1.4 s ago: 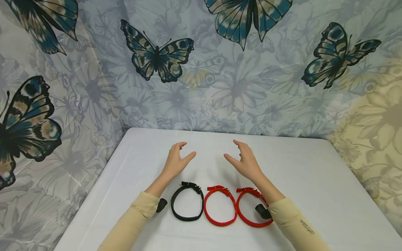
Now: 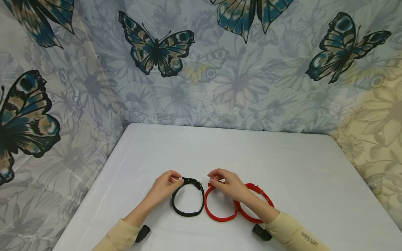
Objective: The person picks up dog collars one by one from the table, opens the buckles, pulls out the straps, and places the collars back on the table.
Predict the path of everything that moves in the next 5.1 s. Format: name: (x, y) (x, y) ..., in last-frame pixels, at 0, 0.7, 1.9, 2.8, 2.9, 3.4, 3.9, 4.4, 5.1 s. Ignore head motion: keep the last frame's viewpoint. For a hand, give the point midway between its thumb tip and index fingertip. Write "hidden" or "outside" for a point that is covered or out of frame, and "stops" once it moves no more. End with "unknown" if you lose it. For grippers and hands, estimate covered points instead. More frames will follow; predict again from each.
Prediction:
black dog collar: (188, 197) (188, 198) (187, 197) (196, 181) (197, 180) (207, 178) (211, 179) stops
left hand: (187, 179) (184, 191) (179, 194) (186, 179) (188, 178) (199, 185) (204, 188) (206, 189) (204, 185)
right hand: (215, 179) (206, 186) (204, 186) (213, 187) (214, 187) (224, 186) (228, 185) stops

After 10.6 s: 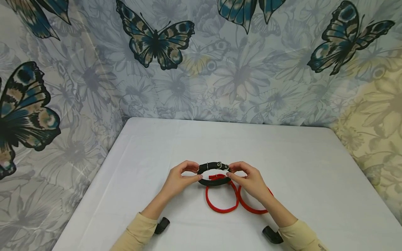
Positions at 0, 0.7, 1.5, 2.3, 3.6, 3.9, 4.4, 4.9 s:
left hand: (206, 173) (207, 173) (212, 172) (213, 172) (220, 172) stops
right hand: (234, 172) (232, 170) (231, 170) (229, 168) (223, 172) (221, 172) (223, 170) (224, 169)

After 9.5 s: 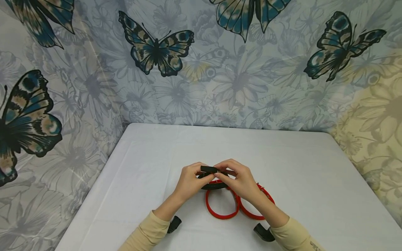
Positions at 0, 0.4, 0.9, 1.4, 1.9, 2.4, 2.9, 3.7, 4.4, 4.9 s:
left hand: (220, 175) (220, 174) (221, 174) (220, 175) (217, 174) (213, 173) stops
right hand: (220, 173) (220, 172) (219, 173) (219, 172) (221, 174) (225, 177) (223, 177) (223, 176) (228, 175) (225, 174)

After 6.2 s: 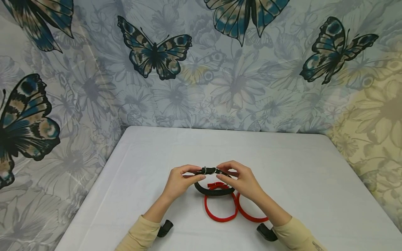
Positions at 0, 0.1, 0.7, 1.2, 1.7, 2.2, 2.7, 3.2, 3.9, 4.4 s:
black dog collar: (214, 182) (214, 182) (215, 183) (215, 183) (217, 188) (218, 190) (219, 187) (220, 172) (220, 153) (221, 145)
left hand: (209, 174) (209, 174) (208, 174) (207, 173) (203, 172) (199, 168) (191, 163) (185, 155) (184, 146) (188, 138)
right hand: (223, 174) (222, 174) (226, 175) (231, 175) (240, 171) (247, 167) (256, 160) (266, 150) (265, 141) (263, 140)

